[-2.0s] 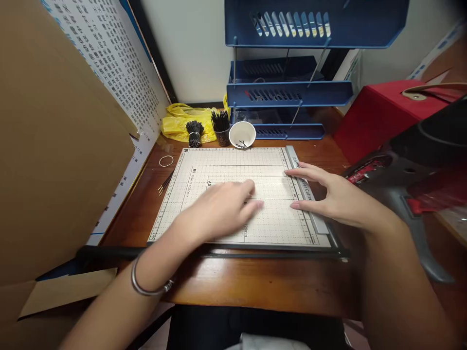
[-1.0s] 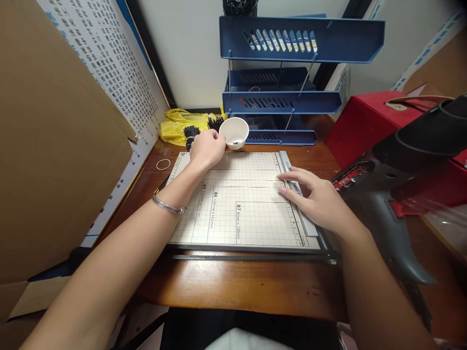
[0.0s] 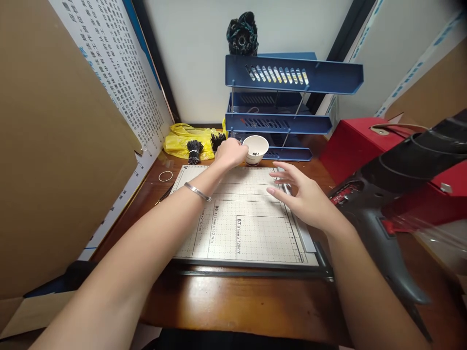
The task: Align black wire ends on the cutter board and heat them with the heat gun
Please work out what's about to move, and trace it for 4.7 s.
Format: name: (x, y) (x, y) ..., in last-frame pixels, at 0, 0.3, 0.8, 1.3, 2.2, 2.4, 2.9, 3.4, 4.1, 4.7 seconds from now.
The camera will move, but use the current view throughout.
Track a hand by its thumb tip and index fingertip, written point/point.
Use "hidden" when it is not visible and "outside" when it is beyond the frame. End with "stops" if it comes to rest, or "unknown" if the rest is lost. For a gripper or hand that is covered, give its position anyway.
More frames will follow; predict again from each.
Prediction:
clear cup of black wires: (217, 143) (217, 143) (217, 143) (221, 143) (227, 144) (254, 171) (253, 187) (249, 187) (244, 189) (244, 189)
left hand: (246, 148)/(242, 152) (251, 151)/(246, 147) (254, 147)/(248, 144) (239, 129)/(233, 141) (237, 156)/(222, 132) (264, 183)/(253, 148) (261, 196)/(257, 159) (249, 191)/(251, 170) (245, 186)/(245, 171) (242, 184)/(240, 169)
right hand: (269, 188)/(271, 164) (277, 188)/(278, 168) (277, 191)/(276, 179) (278, 192)/(275, 182) (272, 188)/(273, 170) (264, 194)/(268, 159) (263, 199)/(252, 171) (246, 193)/(253, 186) (258, 187)/(251, 183) (264, 180)/(257, 181)

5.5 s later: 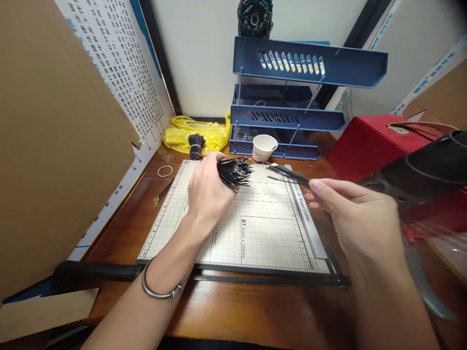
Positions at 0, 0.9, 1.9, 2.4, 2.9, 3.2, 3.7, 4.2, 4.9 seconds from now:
clear cup of black wires: (231, 173) hidden (232, 143) (231, 143) (232, 146) stops
small bunch of black wires: (290, 175) (269, 205) (270, 205) (270, 205) (270, 205) (272, 206) (267, 203) (268, 205) (270, 209)
right hand: (310, 181)/(312, 181) (289, 206)/(285, 209) unknown

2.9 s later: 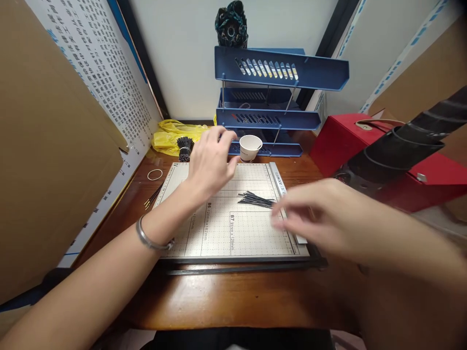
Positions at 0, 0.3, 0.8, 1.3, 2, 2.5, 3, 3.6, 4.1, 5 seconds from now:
small bunch of black wires: (256, 200) (260, 201) (255, 200) (255, 201) (256, 204) (256, 205) (257, 205) (258, 208) (254, 210) (254, 210)
few black wires: hidden hidden hidden hidden hidden hidden hidden (259, 198) (259, 196) (265, 187)
left hand: (237, 159)/(233, 142) (247, 202)/(247, 208) (251, 206)/(247, 214) (249, 209)/(249, 208) (250, 212)/(251, 214) (249, 203)/(251, 203) (249, 198)/(246, 202) (252, 199)/(249, 202) (250, 198)/(252, 200) (256, 188)/(256, 195)
right hand: (271, 208)/(277, 210) (271, 191)/(267, 195) (267, 212)/(258, 218) (275, 196)/(271, 195) (272, 204)/(270, 207) (271, 198)/(271, 202) (269, 194)/(264, 192) (265, 199)/(264, 200) (266, 198)/(265, 198) (265, 196)/(260, 186)

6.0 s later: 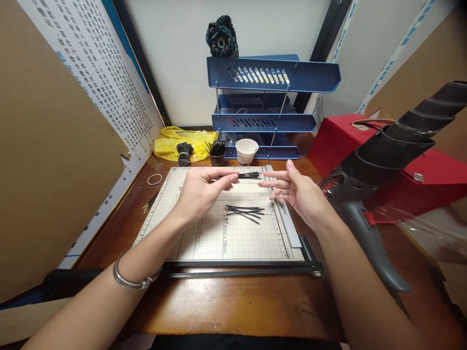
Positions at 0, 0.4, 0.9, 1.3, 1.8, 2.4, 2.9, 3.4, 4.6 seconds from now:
small bunch of black wires: (244, 213) (244, 213) (244, 213) (244, 213) (244, 213) (246, 211) (260, 210) (257, 211) (262, 213)
few black wires: (247, 175) (191, 135) (208, 143) (215, 138) hidden hidden hidden hidden hidden
left hand: (238, 175)/(240, 174) (186, 134)/(189, 135) (203, 141)/(207, 143) (206, 146)/(210, 147) (219, 139)/(213, 137) (241, 211)/(243, 209) (271, 244)/(261, 210) (251, 211)/(251, 214) (258, 213)/(257, 218)
right hand: (283, 157)/(263, 175) (281, 161)/(267, 174) (280, 164)/(268, 175) (277, 165)/(266, 181) (267, 175)/(261, 184) (267, 208)/(259, 210) (270, 209)/(266, 210) (272, 209)/(269, 209) (275, 212)/(272, 215)

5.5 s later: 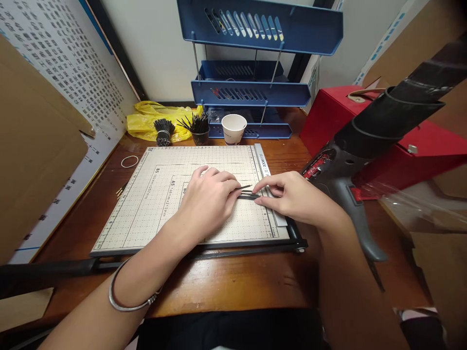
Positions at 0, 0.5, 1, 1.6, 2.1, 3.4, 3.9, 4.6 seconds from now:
small bunch of black wires: (245, 193) (256, 196) (255, 196) (258, 197) (256, 197) (259, 199) stops
left hand: (239, 190)/(240, 192) (270, 227)/(253, 195) (269, 224)/(251, 187) (276, 232)/(257, 185) (269, 229)/(254, 196) (268, 231)/(260, 204) (268, 234)/(260, 197) (278, 242)/(257, 193)
right hand: (257, 201)/(254, 198) (276, 191)/(269, 192) (274, 210)/(265, 194) (267, 214)/(261, 189) (266, 214)/(259, 193) (266, 212)/(262, 192) (261, 213)/(260, 189) (263, 213)/(270, 188)

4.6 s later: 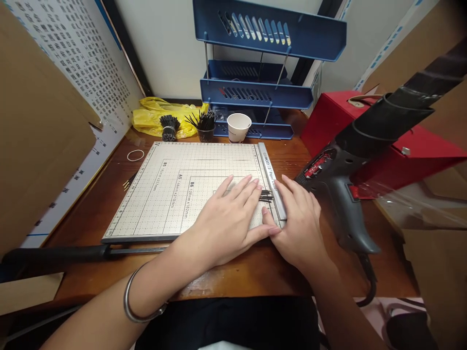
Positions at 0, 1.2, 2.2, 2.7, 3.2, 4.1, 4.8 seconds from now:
left hand: (282, 230)/(261, 188) (274, 221)/(260, 190) (273, 219)/(261, 200) (274, 218)/(262, 197) (278, 224)/(263, 197) (276, 224)/(263, 203) (276, 226)/(265, 205)
right hand: (266, 206)/(273, 183) (269, 206)/(269, 191) (269, 208)/(264, 195) (270, 206)/(268, 195) (270, 206)/(277, 191) (274, 206)/(275, 200) (275, 206)/(274, 197)

